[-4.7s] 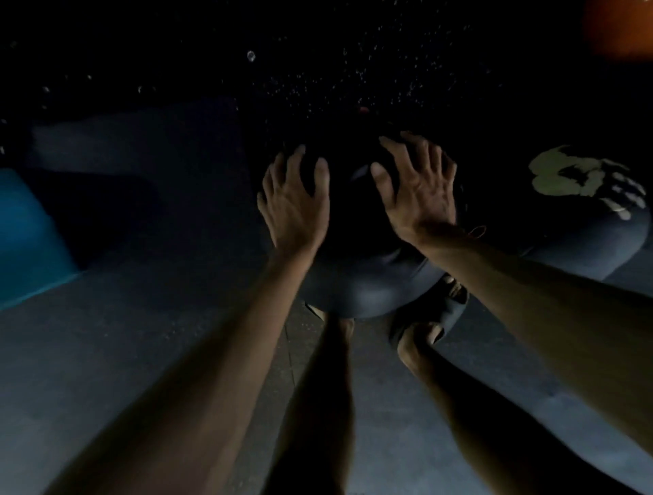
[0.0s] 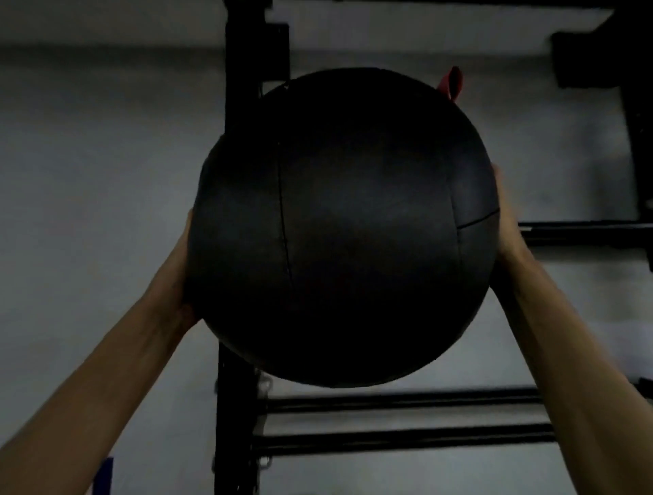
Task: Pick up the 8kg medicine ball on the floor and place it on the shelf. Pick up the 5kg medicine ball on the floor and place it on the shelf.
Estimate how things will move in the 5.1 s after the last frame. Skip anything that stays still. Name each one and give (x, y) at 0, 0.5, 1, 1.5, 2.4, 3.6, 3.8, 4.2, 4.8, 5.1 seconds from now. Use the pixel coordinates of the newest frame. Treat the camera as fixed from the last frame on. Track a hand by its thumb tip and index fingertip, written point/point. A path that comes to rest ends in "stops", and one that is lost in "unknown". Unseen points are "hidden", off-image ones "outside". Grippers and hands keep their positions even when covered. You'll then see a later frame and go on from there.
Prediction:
large black 8kg medicine ball with red tab: hidden hidden (325, 160) (335, 163) (337, 171) hidden hidden hidden hidden hidden

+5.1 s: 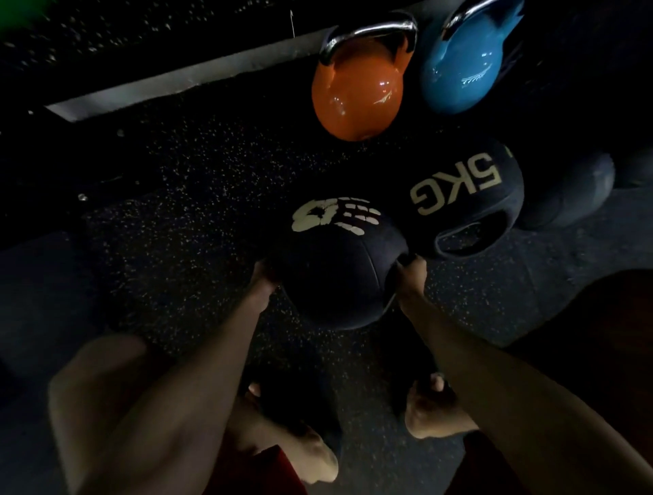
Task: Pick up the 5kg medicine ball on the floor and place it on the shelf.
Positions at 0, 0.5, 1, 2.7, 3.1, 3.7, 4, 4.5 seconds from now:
black handled medicine ball with cream handprint: (339, 260) (335, 292) hidden hidden hidden hidden hidden hidden
left hand: (276, 263)/(278, 262) (256, 296)/(268, 296) unknown
right hand: (391, 262)/(399, 258) (407, 275)/(403, 275) unknown

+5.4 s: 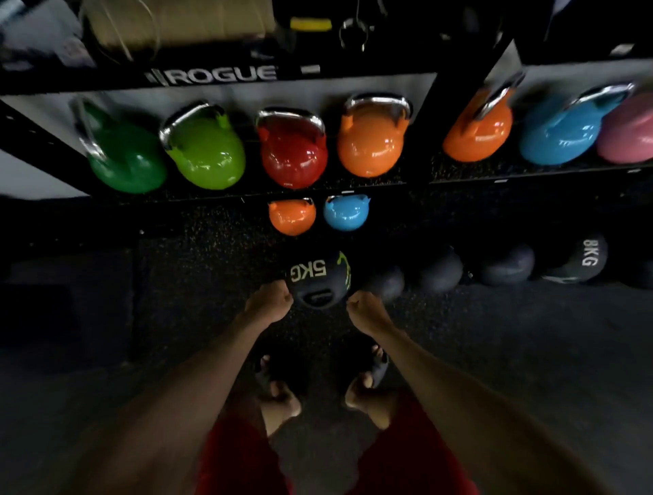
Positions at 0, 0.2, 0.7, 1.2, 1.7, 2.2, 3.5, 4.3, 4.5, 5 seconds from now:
black 5kg handled medicine ball with green handprint: (318, 278) (318, 278) (321, 276) (321, 291) (312, 300) (216, 237) hidden hidden hidden hidden
left hand: (289, 294)/(287, 298) (301, 289)/(300, 291) (308, 251)/(305, 250) (304, 269)/(305, 265) (273, 281)/(274, 280) (123, 219)/(153, 222) unknown
right hand: (353, 304)/(354, 314) (342, 309)/(342, 316) (326, 301)/(337, 301) (341, 310)/(340, 306) (346, 300)/(348, 300) (297, 203)/(313, 198) unknown

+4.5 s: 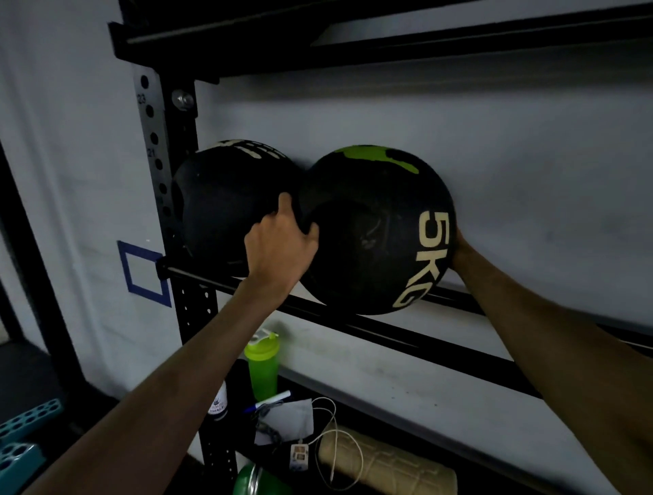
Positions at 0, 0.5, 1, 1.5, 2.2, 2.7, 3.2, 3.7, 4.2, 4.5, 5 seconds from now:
left hand: (310, 220)/(288, 198) (317, 240)/(288, 221) (345, 418)/(343, 405) outside outside outside outside outside outside outside (557, 345)/(558, 369)
right hand: (428, 207)/(414, 219) (443, 246)/(439, 242) (489, 475)/(470, 453) outside outside outside outside outside outside unknown

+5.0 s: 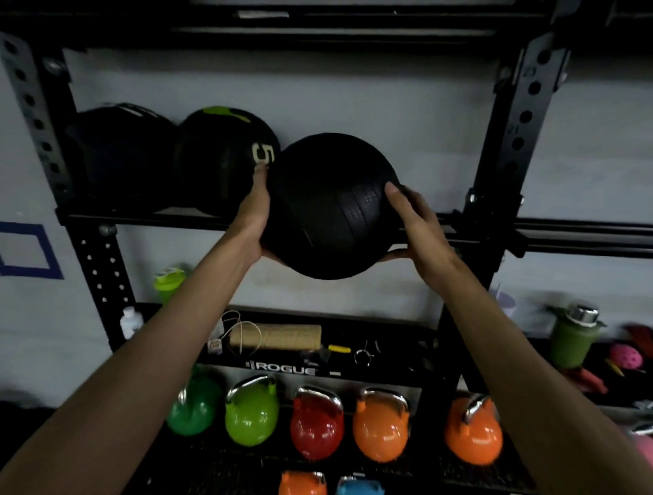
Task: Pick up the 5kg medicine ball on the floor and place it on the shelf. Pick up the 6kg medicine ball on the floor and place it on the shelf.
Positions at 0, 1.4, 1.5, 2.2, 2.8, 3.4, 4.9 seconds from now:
small black ribbed slam ball: (331, 205) (322, 177) (324, 180) (328, 186) hidden hidden hidden
left hand: (262, 161)/(288, 187) (307, 165)/(287, 157) (308, 165)/(287, 156) (338, 277)/(336, 271) outside outside outside
right hand: (387, 183)/(391, 185) (354, 161)/(362, 157) (353, 163)/(363, 161) (374, 270)/(369, 264) outside outside outside

